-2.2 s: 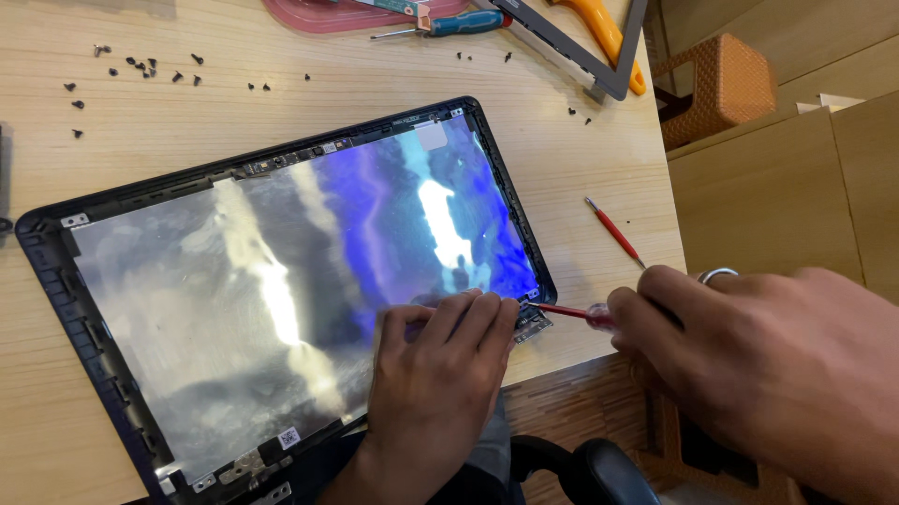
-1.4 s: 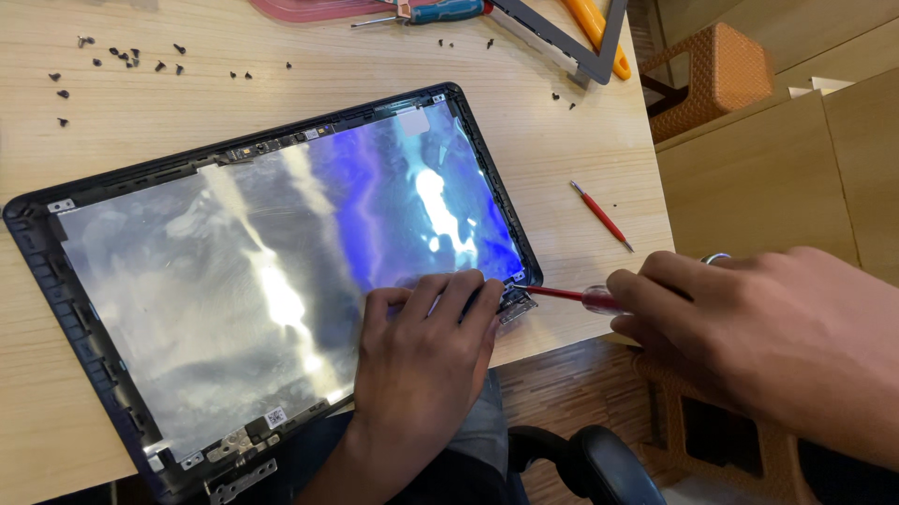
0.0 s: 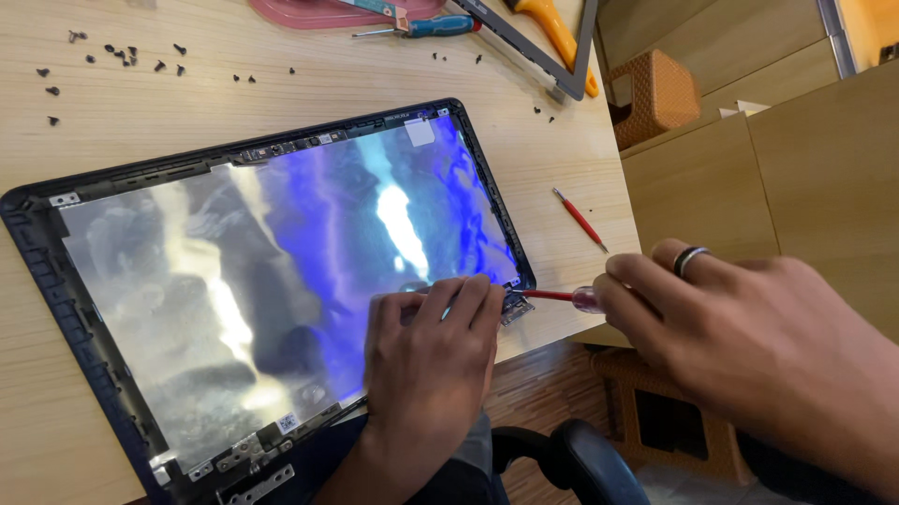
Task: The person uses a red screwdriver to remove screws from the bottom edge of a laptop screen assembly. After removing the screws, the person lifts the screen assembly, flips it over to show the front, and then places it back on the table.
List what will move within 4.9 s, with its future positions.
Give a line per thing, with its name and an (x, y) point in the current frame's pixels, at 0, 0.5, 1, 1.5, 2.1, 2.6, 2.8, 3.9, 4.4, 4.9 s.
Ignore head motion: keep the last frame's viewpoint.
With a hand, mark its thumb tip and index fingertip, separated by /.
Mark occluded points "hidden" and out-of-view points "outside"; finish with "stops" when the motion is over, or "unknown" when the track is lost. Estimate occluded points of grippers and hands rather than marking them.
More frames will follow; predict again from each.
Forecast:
foil-lined laptop screen lid: (274, 292) (273, 273) (271, 281) (294, 271) (307, 254) (295, 263) (307, 277) (305, 272) (322, 282) (361, 303)
left hand: (487, 314)/(493, 296) (483, 302)/(490, 289) (488, 314)/(497, 293) (501, 327)/(517, 293) (508, 308)/(514, 282) (538, 330)/(546, 277) (561, 302)/(563, 298) (608, 307)/(580, 286) (548, 303)/(547, 271) (616, 309)/(612, 296)
right hand: (623, 326)/(622, 286) (592, 327)/(618, 310) (602, 304)/(631, 276) (635, 322)/(622, 315) (587, 310)/(624, 304) (594, 292)/(645, 291) (594, 336)/(609, 272) (599, 281)/(648, 289) (656, 315)/(659, 308) (645, 305)/(662, 306)

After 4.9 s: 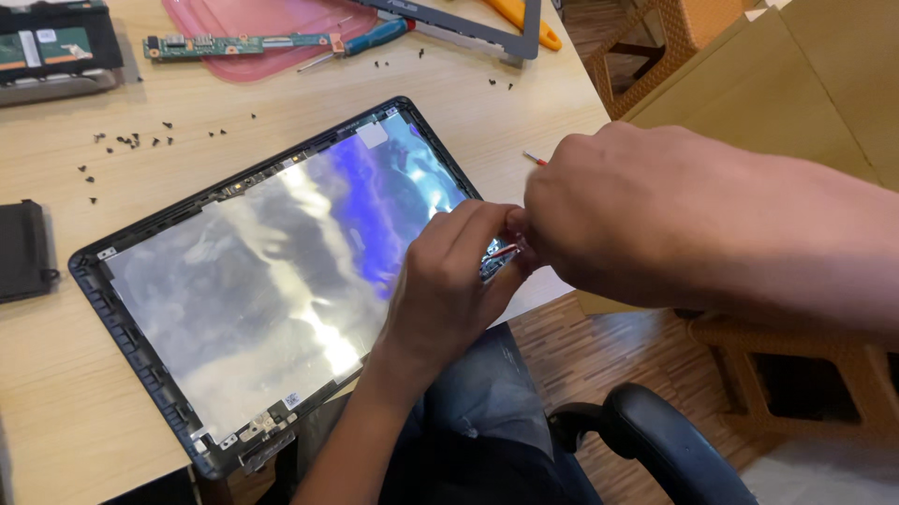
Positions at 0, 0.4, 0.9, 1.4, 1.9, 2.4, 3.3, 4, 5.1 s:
red screwdriver with clear collar: (520, 245) (519, 243) (494, 227) (518, 235) (544, 243) (611, 189) (604, 196) (593, 194) (506, 118)
foil-lined laptop screen lid: (288, 278) (288, 280) (291, 269) (291, 270) (303, 275) (332, 277) (341, 271) stops
left hand: (535, 244)/(523, 232) (533, 250)/(517, 233) (520, 234)/(497, 235) (519, 242)/(503, 213) (518, 247)/(515, 217) (435, 344)/(438, 314) (144, 270)/(94, 227) (157, 262)/(104, 224) (146, 258)/(113, 228)
right hand: (557, 233)/(588, 232) (596, 234)/(578, 236) (570, 223)/(569, 227) (589, 216)/(585, 222) (553, 239)/(595, 209) (636, 193)/(661, 193) (601, 225)/(602, 197) (591, 224)/(598, 193) (514, 135)/(519, 110)

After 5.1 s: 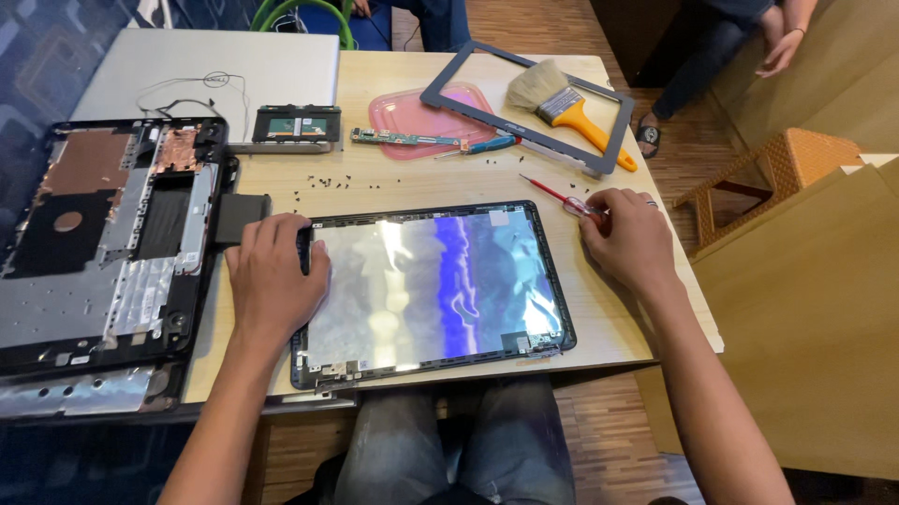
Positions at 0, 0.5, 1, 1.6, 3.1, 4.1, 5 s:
foil-lined laptop screen lid: (428, 289) (425, 293) (427, 290) (425, 288) (426, 292) (411, 287) (419, 234)
black ASUS screen bezel: (528, 107) (527, 107) (560, 45) (433, 233) (426, 283) (410, 277) (416, 231)
left hand: (318, 249)/(307, 228) (317, 247)/(308, 227) (316, 249)/(306, 228) (291, 311)/(268, 352) (307, 363)/(286, 365) (272, 346)/(260, 330) (287, 304)/(294, 297)
right hand: (584, 223)/(592, 206) (600, 154)/(611, 178) (646, 102)/(641, 121) (562, 289)/(589, 317) (560, 325)/(567, 308) (559, 314)/(558, 296) (574, 309)/(563, 285)

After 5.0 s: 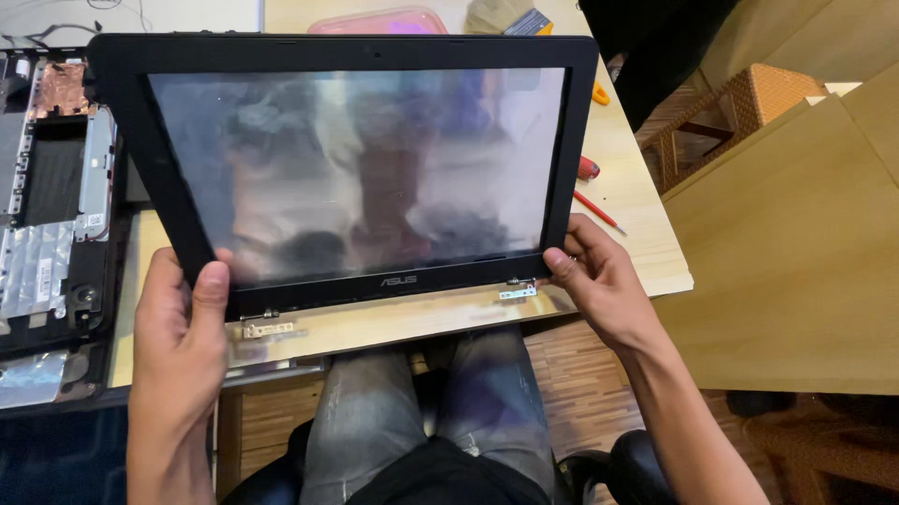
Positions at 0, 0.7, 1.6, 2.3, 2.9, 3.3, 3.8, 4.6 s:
foil-lined laptop screen lid: (368, 175) (397, 196) (406, 186) (428, 180) (421, 176) (383, 87) (376, 89) (392, 113)
black ASUS screen bezel: (368, 175) (397, 197) (406, 187) (428, 180) (421, 175) (383, 87) (376, 89) (393, 113)
left hand: (216, 265)/(227, 258) (277, 297)/(262, 266) (221, 236)/(253, 258) (276, 274)/(298, 258) (214, 215)/(239, 174) (126, 93)/(185, 98) (155, 58)/(213, 114) (178, 92)/(212, 167)
right hand: (546, 253)/(534, 228) (549, 245)/(542, 227) (568, 230)/(553, 218) (586, 221)/(585, 201) (592, 178)/(575, 165) (585, 111)/(561, 105) (559, 116)/(538, 120) (562, 123)/(542, 136)

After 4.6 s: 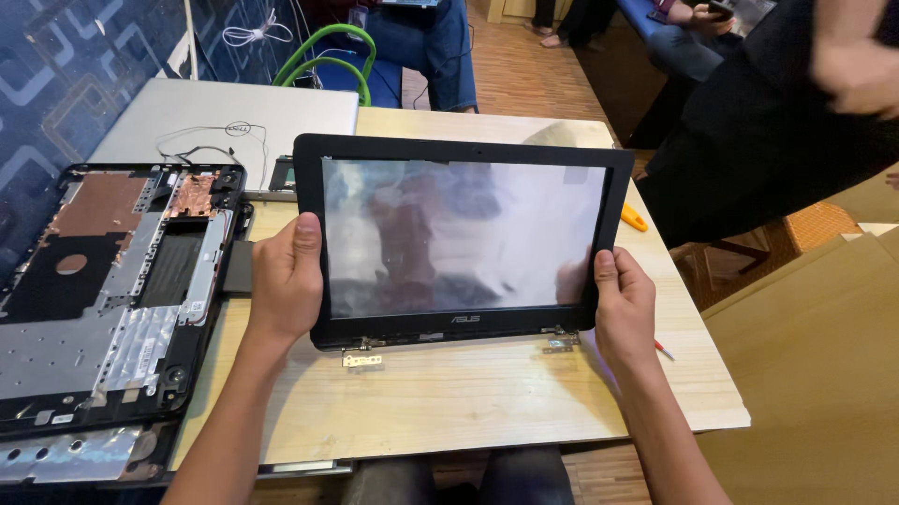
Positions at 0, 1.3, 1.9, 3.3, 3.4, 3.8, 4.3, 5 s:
foil-lined laptop screen lid: (464, 238) (464, 241) (455, 246) (442, 232) (430, 221) (439, 218) (446, 222) (457, 223)
black ASUS screen bezel: (464, 238) (464, 241) (455, 246) (442, 232) (430, 221) (439, 218) (446, 222) (457, 223)
left hand: (300, 217)/(309, 274) (282, 220)/(308, 263) (288, 226)/(312, 269) (249, 220)/(294, 272) (230, 222)/(284, 273) (252, 210)/(284, 255) (243, 164)/(299, 229) (255, 117)/(280, 184)
right hand: (610, 254)/(591, 263) (614, 250)/(595, 262) (608, 251)/(588, 264) (634, 145)/(596, 179) (625, 123)/(598, 157) (624, 145)/(602, 180) (624, 148)/(599, 185) (649, 145)/(617, 189)

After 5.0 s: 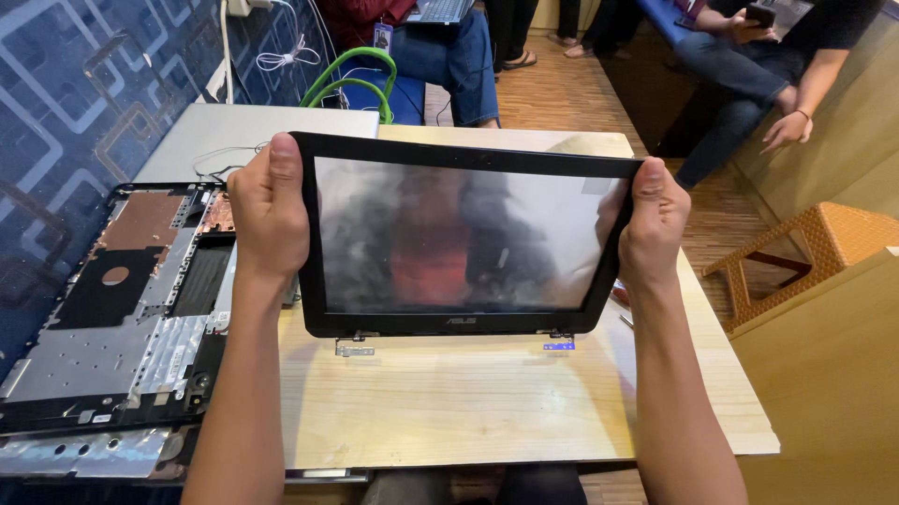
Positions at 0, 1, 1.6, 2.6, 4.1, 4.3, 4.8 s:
foil-lined laptop screen lid: (464, 240) (454, 246) (461, 246) (449, 249) (453, 252) (449, 253) (440, 261)
black ASUS screen bezel: (464, 240) (454, 246) (461, 246) (449, 249) (453, 252) (449, 253) (440, 261)
left hand: (273, 144)/(297, 204) (279, 164)/(279, 214) (476, 172)/(470, 183) (493, 199)/(475, 177) (477, 190)/(483, 162) (475, 177)/(474, 176) (464, 180)/(460, 193)
right hand: (657, 162)/(625, 206) (637, 166)/(620, 199) (640, 175)/(618, 198) (644, 180)/(612, 199) (637, 183)/(610, 204) (635, 186)/(607, 200) (618, 194)/(597, 203)

